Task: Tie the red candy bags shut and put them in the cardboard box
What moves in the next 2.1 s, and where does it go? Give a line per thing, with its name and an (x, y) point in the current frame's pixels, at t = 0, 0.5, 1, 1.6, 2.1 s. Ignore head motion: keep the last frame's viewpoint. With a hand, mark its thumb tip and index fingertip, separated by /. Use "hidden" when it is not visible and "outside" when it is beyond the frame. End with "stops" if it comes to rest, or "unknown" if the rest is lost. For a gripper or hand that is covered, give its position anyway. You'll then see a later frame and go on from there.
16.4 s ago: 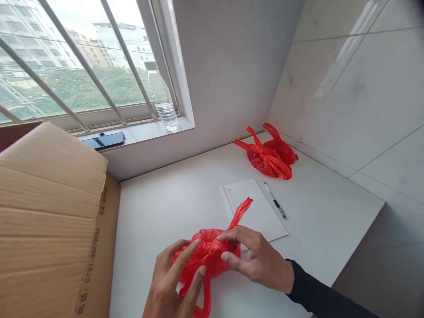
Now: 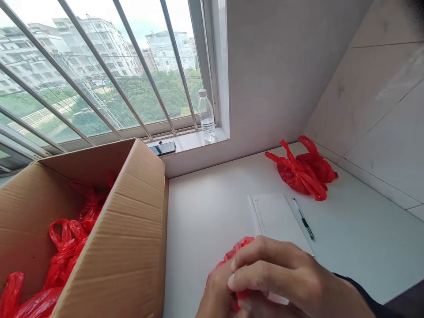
red plastic candy bag: (237, 265) (234, 288) (241, 288) (241, 277) (238, 274)
right hand: (246, 291)/(231, 282) (252, 274)/(248, 279) (237, 253)/(225, 254) (259, 244)/(257, 251) (253, 269)/(240, 252)

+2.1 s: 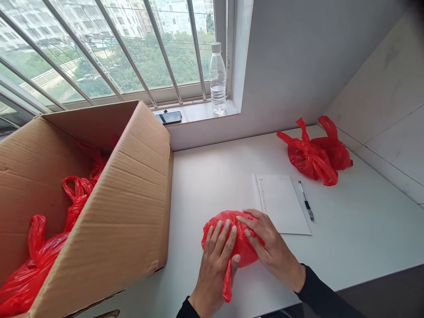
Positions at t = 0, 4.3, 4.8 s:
red plastic candy bag: (307, 157) (307, 157) (299, 148)
right hand: (248, 234)/(237, 220) (234, 219)/(228, 221) (303, 154)/(309, 152)

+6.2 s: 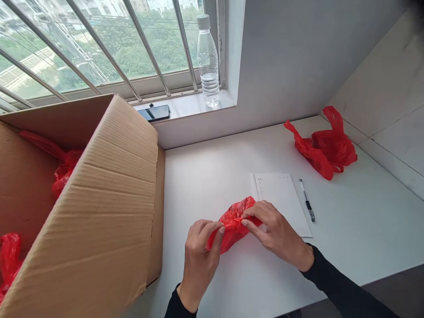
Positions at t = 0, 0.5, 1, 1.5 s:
red plastic candy bag: (232, 225) (235, 227) (233, 241) (220, 257)
left hand: (219, 230)/(221, 226) (214, 233)/(218, 226) (198, 250)/(204, 244) (170, 253)/(195, 272)
right hand: (248, 219)/(247, 221) (264, 216)/(263, 219) (279, 248)/(277, 244) (262, 216)/(255, 213)

